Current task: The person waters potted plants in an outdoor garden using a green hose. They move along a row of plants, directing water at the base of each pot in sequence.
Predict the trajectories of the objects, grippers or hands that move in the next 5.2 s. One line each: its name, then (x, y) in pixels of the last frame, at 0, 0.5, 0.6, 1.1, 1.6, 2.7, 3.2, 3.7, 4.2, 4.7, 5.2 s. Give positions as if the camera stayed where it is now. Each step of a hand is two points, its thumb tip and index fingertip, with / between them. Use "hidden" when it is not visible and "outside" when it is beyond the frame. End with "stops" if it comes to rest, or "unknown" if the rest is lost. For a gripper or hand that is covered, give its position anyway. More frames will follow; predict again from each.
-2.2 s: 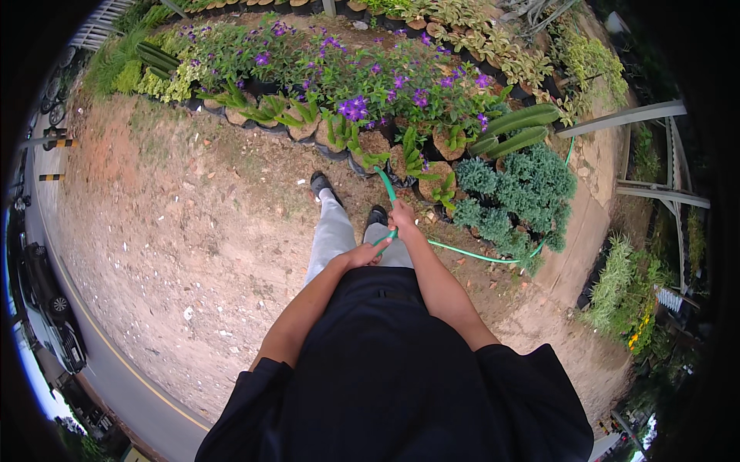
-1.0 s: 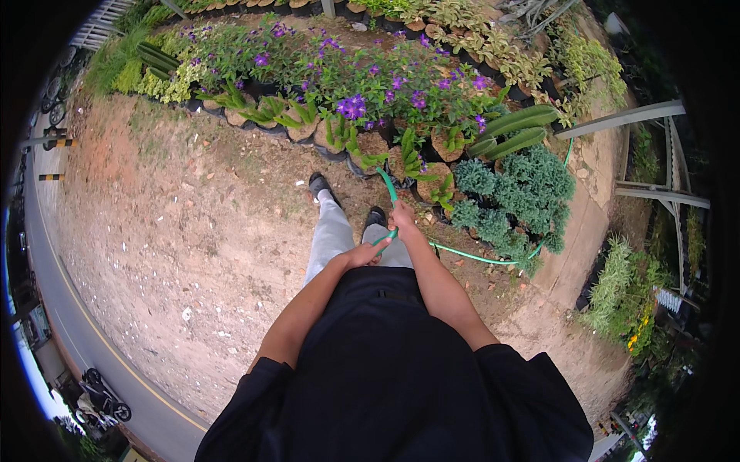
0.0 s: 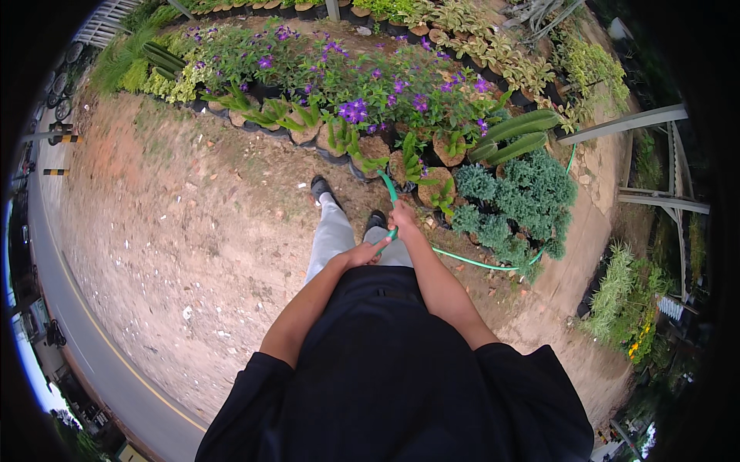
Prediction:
green garden hose: (393, 196) (387, 189) (386, 188) (385, 185) (386, 184) (389, 180) (394, 176) (395, 173) (387, 169) (382, 168) (381, 168)
left hand: (390, 237)/(370, 258) (387, 230)/(368, 251) (386, 229)/(368, 250) (382, 226)/(365, 249) (383, 223)/(364, 247) (382, 219)/(362, 241) (385, 215)/(366, 238) (387, 214)/(367, 234) (383, 212)/(363, 234) (377, 213)/(361, 235) (376, 212)/(358, 234)
right hand: (396, 200)/(392, 207) (389, 193)/(385, 196) (388, 192)/(385, 196) (386, 190)/(383, 195) (387, 191)/(385, 194) (390, 188)/(387, 191) (395, 183)/(391, 187) (396, 179)/(392, 182) (390, 176)/(384, 176) (385, 173)/(379, 175) (383, 174)/(377, 175)

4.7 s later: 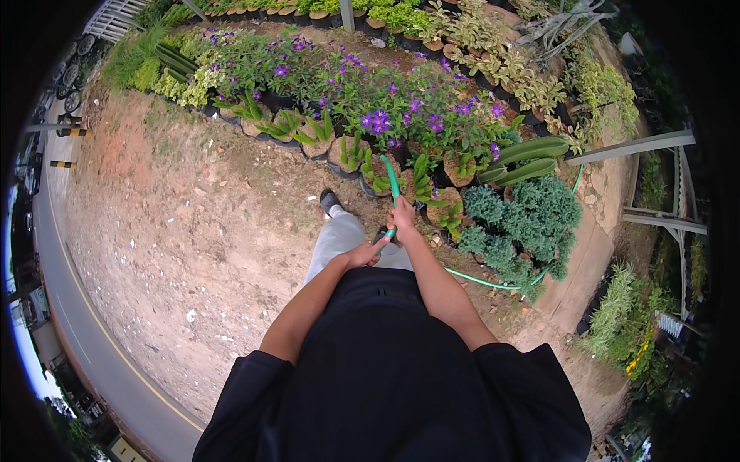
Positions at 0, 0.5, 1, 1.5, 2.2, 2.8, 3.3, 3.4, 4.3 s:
green garden hose: (395, 192) (394, 192) (392, 198) (392, 203) (390, 206) (393, 210) (397, 214) (398, 213) (406, 209)
left hand: (389, 237)/(371, 257) (387, 237)/(369, 256) (388, 240)/(369, 259) (389, 242)/(368, 261) (388, 247)/(368, 266) (390, 250)/(369, 268) (393, 254)/(372, 272) stops
right hand: (397, 197)/(391, 198) (395, 197)/(389, 198) (396, 203)/(389, 205) (394, 205)/(389, 207) (393, 210)/(388, 212) (396, 214)/(392, 215) (401, 215)/(396, 217) (402, 216)/(396, 217) (409, 211)/(403, 215)

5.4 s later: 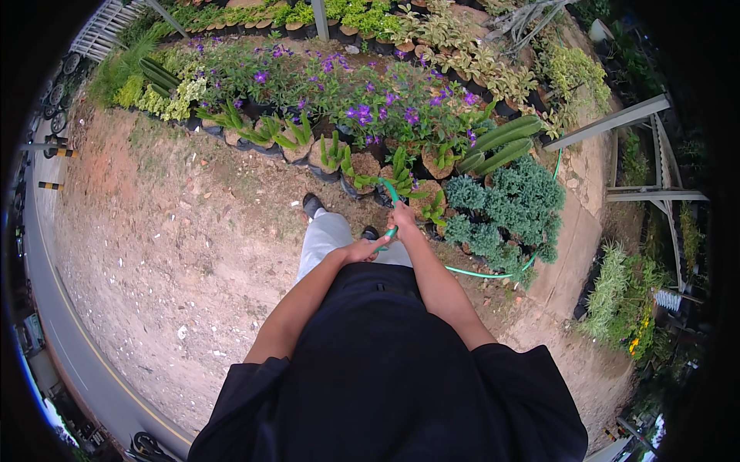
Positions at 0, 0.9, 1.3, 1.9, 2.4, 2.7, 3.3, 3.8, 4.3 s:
green garden hose: (395, 198) (398, 198) (397, 190) (396, 194) (379, 201) (380, 196) (347, 182) (294, 173) (297, 164)
left hand: (388, 236)/(368, 255) (391, 235)/(371, 255) (391, 229)/(371, 250) (390, 232)/(369, 252) (376, 238)/(357, 260) (372, 235)/(352, 255) (324, 221)/(306, 240) (265, 212)/(249, 230) (265, 203)/(250, 222)
right hand: (396, 201)/(391, 207) (398, 203)/(393, 205) (399, 196)/(392, 199) (395, 199)/(390, 199) (381, 205)/(376, 211) (382, 203)/(376, 207) (351, 191)/(344, 192) (299, 181)/(294, 183) (299, 172)/(295, 176)

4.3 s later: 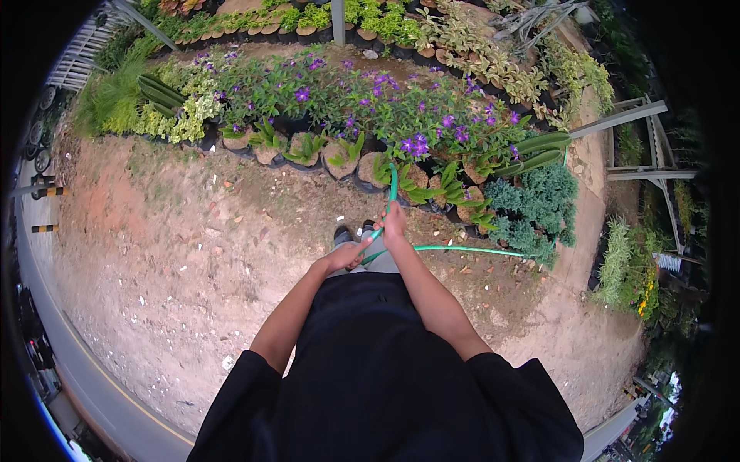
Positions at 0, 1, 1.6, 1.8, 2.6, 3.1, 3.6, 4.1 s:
green garden hose: (393, 195) (366, 206) (308, 253) (317, 248) (465, 274) (562, 308) (591, 326) (580, 360)
left hand: (369, 238)/(353, 258) (350, 221)/(337, 244) (320, 207)/(312, 235) (320, 198)/(311, 226) (346, 189)/(354, 217) (468, 233)/(467, 252) (566, 249)/(557, 269) (600, 268)/(589, 289)
right hand: (391, 201)/(387, 205) (383, 197)/(375, 198) (387, 243)/(383, 252) (390, 243)/(384, 242) (535, 304)/(531, 302) (594, 318)/(594, 316) (608, 366)/(610, 361) (579, 439)/(580, 437)

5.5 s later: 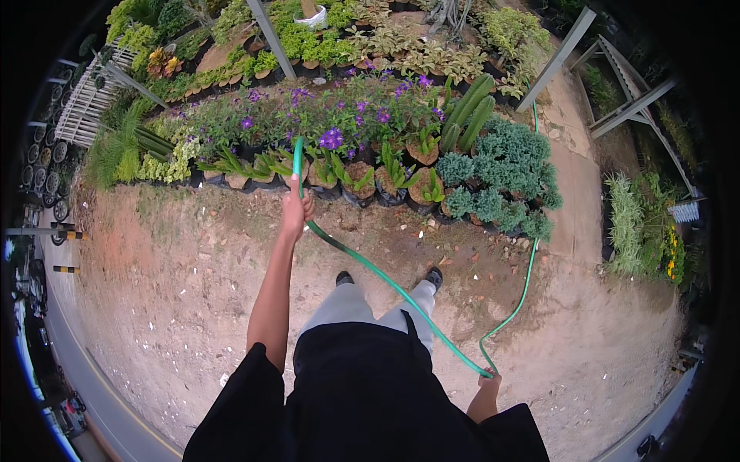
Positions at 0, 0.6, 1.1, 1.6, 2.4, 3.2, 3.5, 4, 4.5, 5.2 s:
green garden hose: (376, 270) (331, 259) (297, 243) (275, 194) (287, 184) (284, 183) stops
left hand: (293, 175)/(300, 202) (262, 185)/(269, 209) (286, 202)/(291, 225) (268, 207)/(263, 228) (264, 193)/(252, 212) (259, 205)/(245, 219) (255, 209)/(241, 224) stops
right hand: (494, 373)/(494, 372) (466, 381)/(460, 379) (406, 241)/(406, 241) (287, 182)/(284, 189) (296, 182)/(301, 181) (289, 188)/(295, 187) (286, 192)/(292, 190) stops

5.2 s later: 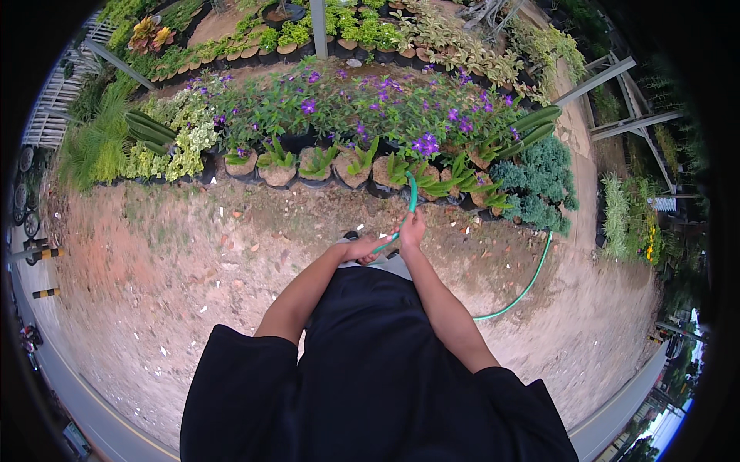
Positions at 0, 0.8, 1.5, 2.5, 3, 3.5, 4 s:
green garden hose: (413, 206) (411, 205) (412, 201) (410, 206) (411, 198) (409, 187) (416, 180)
right hand: (408, 212)/(411, 205) (407, 210)/(408, 205) (408, 205)/(410, 199) (407, 210)/(403, 208) (408, 202)/(406, 199) (424, 153)/(422, 149) (437, 133)/(433, 130)

